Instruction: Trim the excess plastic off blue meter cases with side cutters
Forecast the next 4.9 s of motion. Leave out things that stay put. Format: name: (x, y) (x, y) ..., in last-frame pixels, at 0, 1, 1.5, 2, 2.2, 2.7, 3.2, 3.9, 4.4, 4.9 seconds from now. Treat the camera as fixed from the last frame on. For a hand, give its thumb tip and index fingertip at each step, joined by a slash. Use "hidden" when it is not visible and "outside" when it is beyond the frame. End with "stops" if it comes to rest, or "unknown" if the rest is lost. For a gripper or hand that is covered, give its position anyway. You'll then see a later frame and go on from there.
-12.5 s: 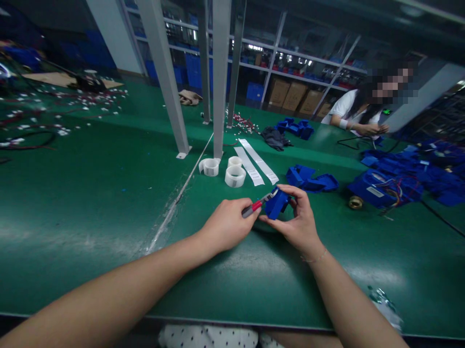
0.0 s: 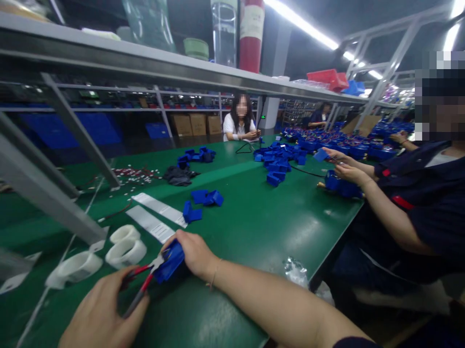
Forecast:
red-handled side cutters: (145, 277) (149, 276) (149, 277) (149, 279) (149, 279) (151, 279) (135, 274) (144, 282) (143, 286) (141, 292)
blue plastic meter case: (169, 262) (160, 270) (159, 271) (154, 275) (152, 277) (159, 275) (169, 252) (165, 256) (162, 263) (160, 268)
left hand: (145, 287)/(136, 268) (131, 298)/(128, 281) (131, 299)/(129, 283) (130, 297)/(127, 291) (130, 295)/(127, 294) (130, 292)/(127, 292) (129, 286)/(123, 265) (130, 300)/(131, 276) (127, 309)/(128, 287) (124, 312)/(124, 300)
right hand: (180, 227)/(163, 249) (166, 238)/(149, 260) (165, 239)/(148, 260) (164, 242)/(145, 266) (164, 243)/(145, 267) (170, 233)/(141, 270) (160, 285)/(158, 240) (159, 265)/(147, 250) (157, 267)/(144, 261) (157, 272)/(141, 269)

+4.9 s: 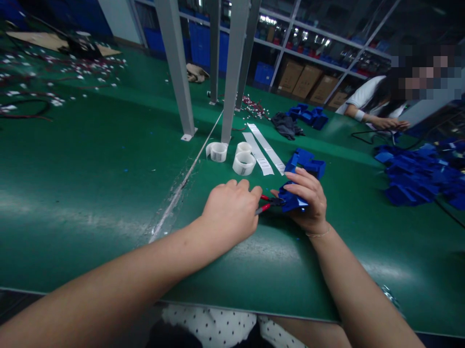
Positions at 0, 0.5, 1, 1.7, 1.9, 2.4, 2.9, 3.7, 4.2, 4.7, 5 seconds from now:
red-handled side cutters: (267, 203) (273, 199) (258, 173) (262, 186) (263, 186) (263, 187) stops
blue plastic meter case: (293, 199) (308, 193) (300, 186) (294, 199) (297, 198) (297, 199) (299, 200) (288, 189) stops
left hand: (254, 207)/(253, 198) (262, 201)/(257, 197) (259, 182)/(257, 167) (253, 187)/(257, 175) (253, 188)/(257, 176) (252, 189)/(255, 180) (254, 189)/(252, 184) (267, 196)/(261, 195) (268, 196)/(260, 198) stops
right hand: (278, 198)/(288, 188) (282, 197)/(306, 177) (303, 190)/(296, 168) (311, 169)/(277, 188) (312, 168)/(279, 188) (312, 169)/(278, 189) (313, 168)/(279, 189) (268, 206)/(285, 174) stops

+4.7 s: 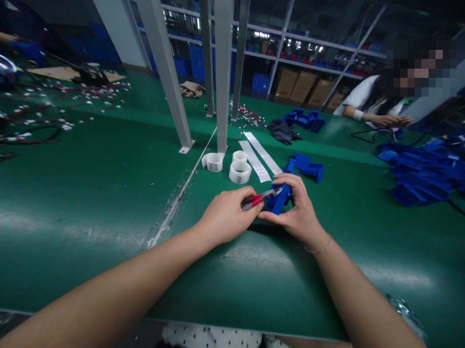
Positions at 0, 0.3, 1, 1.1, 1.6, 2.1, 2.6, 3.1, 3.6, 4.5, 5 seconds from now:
red-handled side cutters: (259, 198) (259, 198) (258, 197) (261, 203) (265, 205) (262, 215) (260, 208) (254, 188) (251, 186) (251, 189) (259, 197)
blue plastic meter case: (280, 197) (279, 197) (296, 187) (322, 187) (436, 218) stops
blue plastic meter case: (315, 171) (315, 171) (315, 171) (315, 171) (315, 171) (308, 189) (312, 197) (301, 187) (287, 191) (274, 199) (287, 197)
left hand: (261, 204)/(254, 207) (261, 205)/(253, 209) (261, 202)/(255, 198) (262, 207)/(256, 202) (264, 210)/(261, 202) (248, 211)/(258, 203) (246, 207)/(252, 200) (264, 195)/(262, 194) (262, 191)/(259, 194) (271, 200)/(259, 186) (254, 206)/(253, 193)
right hand: (260, 216)/(275, 184) (260, 215)/(275, 184) (284, 193)/(301, 174) (306, 189)/(324, 183) (326, 183)/(347, 165) (321, 181)/(333, 172) (306, 204)/(313, 185) (318, 172)/(287, 191) (299, 175)/(281, 186) (301, 184)/(272, 178) (307, 175)/(275, 183)

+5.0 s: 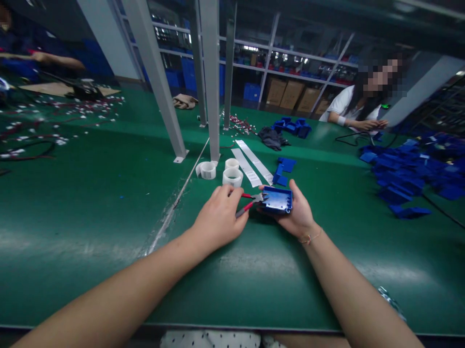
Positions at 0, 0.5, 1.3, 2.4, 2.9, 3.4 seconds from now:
red-handled side cutters: (249, 201) (256, 211) stops
blue plastic meter case: (276, 200) (267, 213) stops
left hand: (245, 209)/(244, 197) (243, 216)/(244, 200) (242, 219)/(243, 208) stops
right hand: (291, 179)/(264, 188) (269, 190)/(247, 198) (266, 191)/(247, 202) (266, 192)/(253, 204) (265, 193)/(253, 204) (265, 193)/(249, 204)

